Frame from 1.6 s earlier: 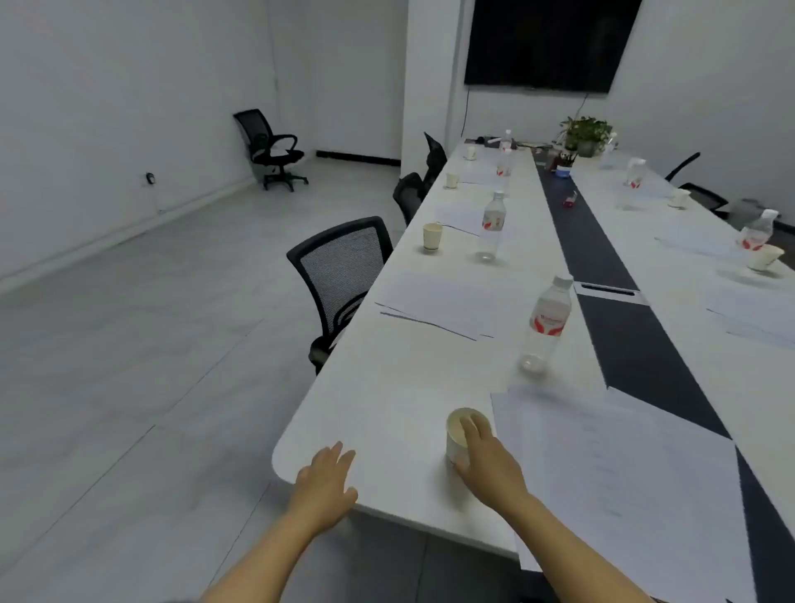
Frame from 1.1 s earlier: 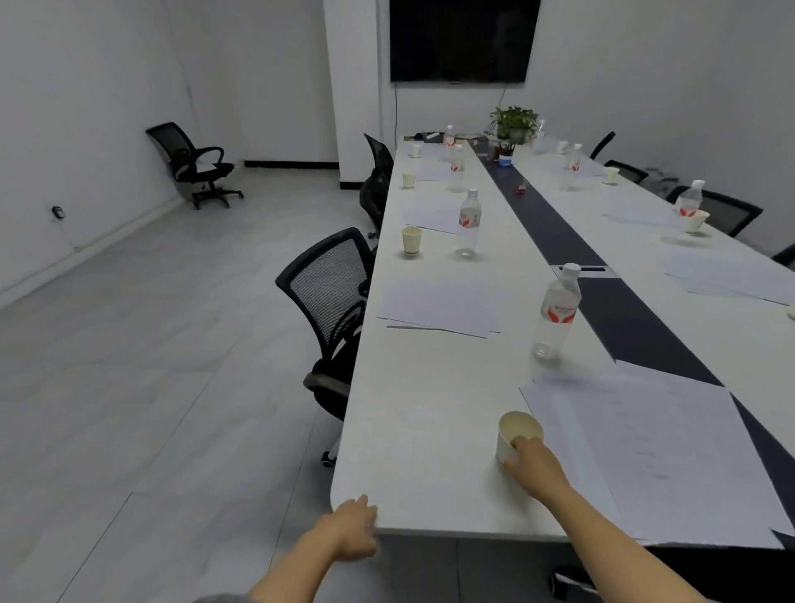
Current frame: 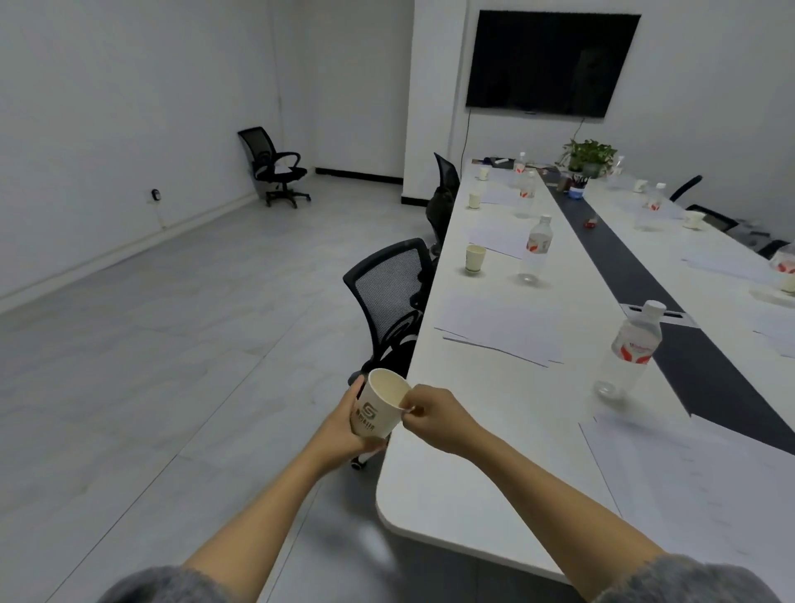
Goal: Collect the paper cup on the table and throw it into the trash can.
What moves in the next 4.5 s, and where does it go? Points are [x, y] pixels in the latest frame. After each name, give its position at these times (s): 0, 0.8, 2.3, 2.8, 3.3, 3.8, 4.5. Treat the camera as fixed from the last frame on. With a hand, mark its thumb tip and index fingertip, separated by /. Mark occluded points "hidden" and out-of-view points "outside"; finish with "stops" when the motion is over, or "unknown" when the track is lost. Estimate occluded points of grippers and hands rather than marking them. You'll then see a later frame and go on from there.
white paper cup with logo: [379, 404] [279, 297] [366, 205] [406, 206] [426, 192] [437, 181] [411, 172]
white paper cup with logo: [475, 259] [475, 259] [475, 259] [477, 256] [486, 251] [464, 185] [421, 180]
left hand: [385, 444]/[376, 375] [285, 321]/[280, 286] [363, 213]/[364, 203] [402, 212]/[408, 204] [423, 199]/[427, 189] [432, 187]/[432, 181] [410, 179]/[415, 166]
right hand: [408, 408]/[404, 412] [294, 302]/[295, 302] [410, 224]/[411, 231] [456, 243]/[462, 247] [476, 242]/[470, 237] [453, 175]/[458, 175] [416, 174]/[416, 174]

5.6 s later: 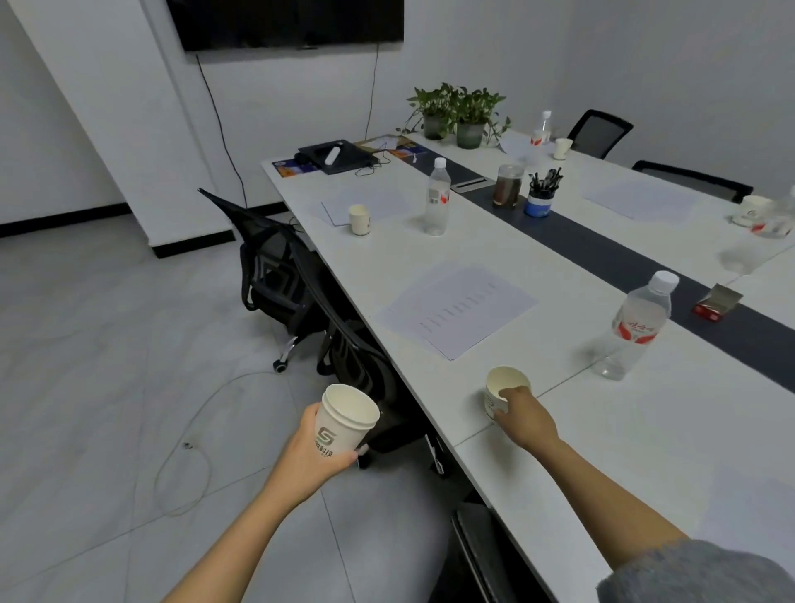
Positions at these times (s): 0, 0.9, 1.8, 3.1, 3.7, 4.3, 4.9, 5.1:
white paper cup with logo: [340, 428] [238, 333] [257, 237] [261, 202] [325, 195] [364, 300] outside hidden
white paper cup with logo: [347, 414] [228, 316] [254, 221] [258, 190] [325, 188] [369, 301] outside hidden
white paper cup with logo: [504, 390] [239, 295] [264, 224] [267, 193] [335, 192] [381, 310] hidden hidden
white paper cup with logo: [359, 219] [359, 219] [359, 219] [324, 183] [341, 190] [397, 319] hidden hidden
left hand: [358, 453]/[336, 412] [244, 349]/[234, 309] [260, 244]/[252, 221] [260, 208]/[261, 191] [320, 210]/[335, 186] [363, 334]/[383, 306] unknown
right hand: [499, 407]/[503, 396] [258, 303]/[242, 305] [281, 221]/[274, 213] [327, 183]/[325, 185] [332, 191]/[333, 193] [374, 331]/[382, 329] unknown

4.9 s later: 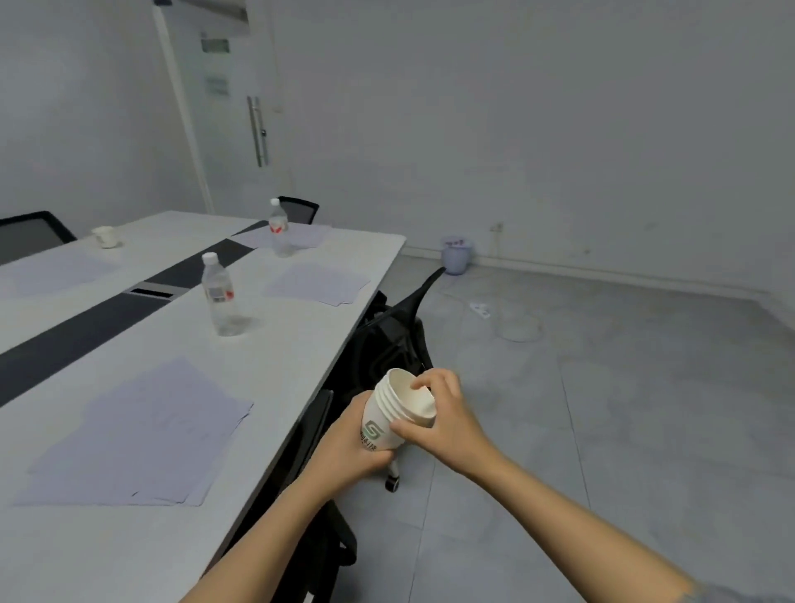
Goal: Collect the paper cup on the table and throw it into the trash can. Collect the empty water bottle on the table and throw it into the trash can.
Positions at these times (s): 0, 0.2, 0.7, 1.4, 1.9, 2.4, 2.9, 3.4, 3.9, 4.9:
white paper cup with logo: [386, 420] [424, 348] [500, 294] [494, 238] [478, 231] [458, 217] [419, 222] [387, 228] [378, 228] hidden
white paper cup with logo: [393, 412] [430, 342] [505, 291] [497, 235] [479, 228] [458, 215] [418, 220] [386, 227] [378, 228] hidden
white paper cup with logo: [399, 403] [436, 338] [509, 288] [499, 233] [480, 226] [458, 214] [417, 219] [385, 226] [378, 228] hidden
white paper cup with logo: [406, 395] [444, 337] [514, 289] [501, 233] [481, 225] [457, 213] [416, 218] [384, 225] [378, 228] hidden
left hand: [399, 451]/[398, 395] [433, 377]/[435, 334] [503, 319]/[507, 294] [486, 264]/[475, 249] [445, 251]/[434, 247] [432, 228]/[422, 226] [394, 233]/[386, 234] [372, 233]/[358, 231] [373, 225]/[357, 236] [362, 222]/[353, 224]
right hand: [389, 422]/[403, 385] [424, 357]/[446, 308] [497, 302]/[512, 277] [494, 243]/[500, 229] [475, 232]/[480, 227] [455, 220]/[452, 214] [413, 222]/[410, 219] [385, 230]/[378, 227] [370, 230]/[360, 229] [349, 216]/[335, 213]

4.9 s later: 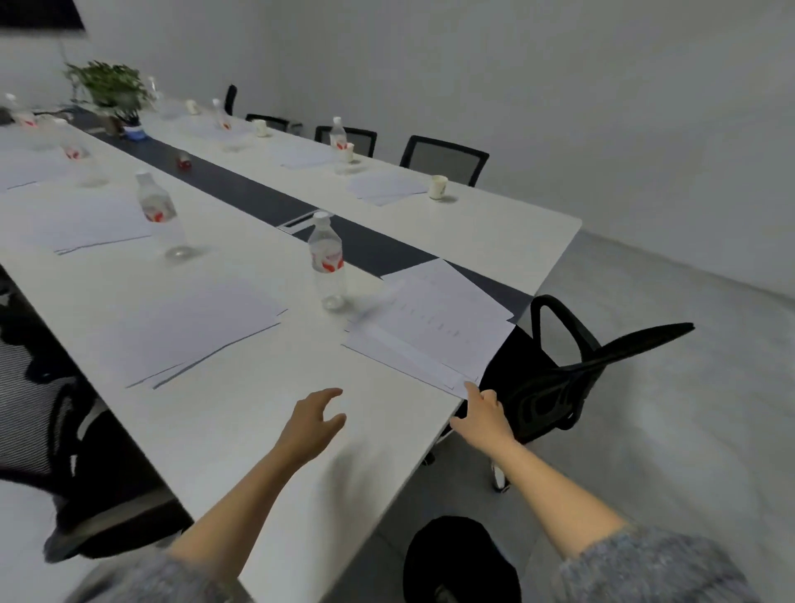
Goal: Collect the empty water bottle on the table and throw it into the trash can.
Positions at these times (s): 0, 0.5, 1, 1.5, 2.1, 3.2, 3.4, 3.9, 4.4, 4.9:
clear water bottle with red label: [328, 262] [328, 262] [328, 262] [328, 262] [326, 264] outside outside outside outside outside
left hand: [342, 413]/[340, 387] [252, 388]/[252, 362] [146, 345]/[153, 323] [132, 328]/[139, 307] [124, 325]/[128, 307] outside outside outside outside outside
right hand: [454, 415]/[466, 377] [370, 370]/[385, 334] [284, 314]/[307, 284] [296, 259]/[322, 231] [312, 228]/[325, 207] outside outside outside outside outside

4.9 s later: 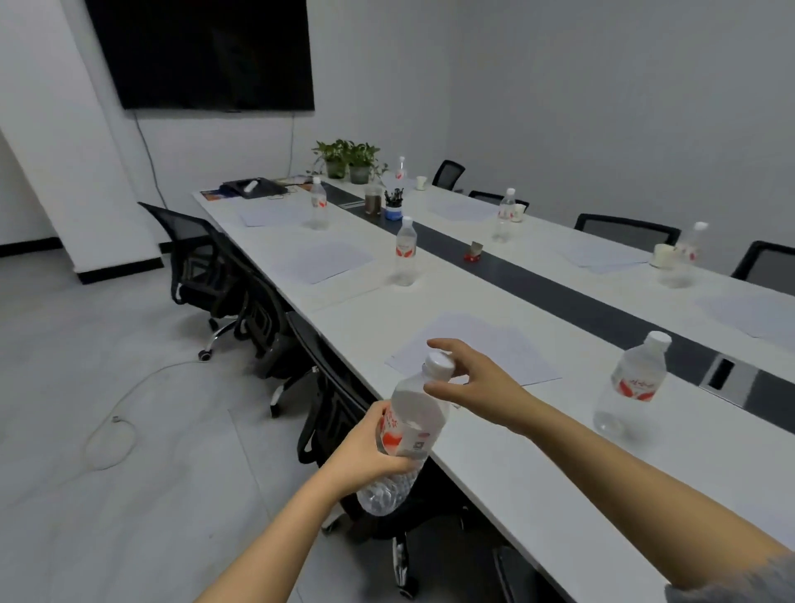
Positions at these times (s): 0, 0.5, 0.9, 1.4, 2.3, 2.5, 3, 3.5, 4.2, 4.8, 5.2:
clear water bottle with red label: [407, 433] [417, 337] [438, 328] [436, 319] [397, 292] [361, 315] [300, 329] [242, 280] [251, 241] [276, 227] [265, 207]
clear water bottle with red label: [632, 385] [632, 385] [632, 385] [631, 384] [446, 281] [403, 294] [331, 330] [259, 287] hidden hidden hidden
clear water bottle with red label: [405, 251] [405, 251] [405, 251] [405, 251] [405, 251] [405, 251] [405, 251] [405, 251] [406, 250] [416, 257] [367, 225]
left hand: [419, 460]/[409, 403] [421, 343]/[413, 318] [443, 331]/[436, 310] [444, 321]/[436, 301] [391, 276]/[415, 280] [361, 280]/[379, 271] [298, 295]/[323, 294] [229, 257]/[257, 272] [246, 219]/[261, 234] [275, 212]/[284, 220] [261, 192]/[271, 202]
right hand: [422, 378]/[422, 339] [531, 355]/[541, 355] [617, 364]/[656, 383] [622, 353]/[675, 367] [452, 243]/[461, 238] [408, 253]/[414, 261] [325, 275]/[331, 290] [326, 255]/[330, 264] [377, 234]/[400, 243] [390, 236]/[412, 239] [340, 208]/[364, 203]

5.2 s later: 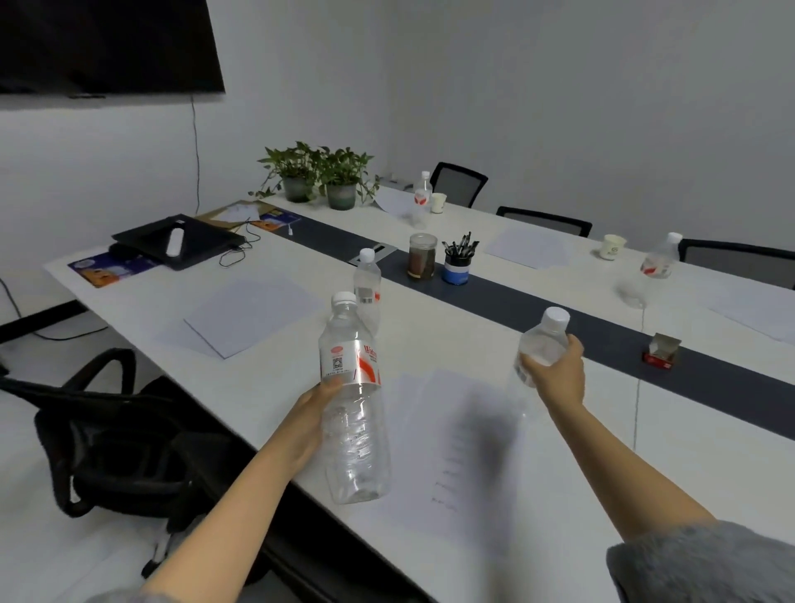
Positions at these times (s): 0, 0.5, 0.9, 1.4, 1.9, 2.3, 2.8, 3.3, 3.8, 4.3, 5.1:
clear water bottle with red label: [352, 398] [288, 368] [278, 347] [272, 286] [272, 280] [311, 279] [434, 350] outside hidden hidden hidden
clear water bottle with red label: hidden [257, 371] [249, 347] [251, 281] [254, 274] [293, 270] [413, 328] outside hidden hidden hidden
clear water bottle with red label: [537, 361] [432, 338] [386, 348] [349, 295] [359, 292] [395, 298] [539, 393] hidden hidden hidden hidden
clear water bottle with red label: [368, 290] [368, 290] [368, 290] [368, 290] [374, 288] [411, 299] [573, 417] hidden hidden hidden hidden
left hand: [356, 382]/[372, 388] [281, 354]/[302, 349] [273, 334]/[283, 327] [269, 274]/[279, 277] [267, 271]/[282, 274] [306, 269]/[323, 270] [433, 345]/[454, 331] outside unknown
right hand: [519, 356]/[564, 335] [410, 331]/[444, 311] [369, 332]/[397, 321] [328, 272]/[352, 264] [333, 265]/[358, 264] [371, 269]/[400, 267] [515, 358]/[560, 360] unknown

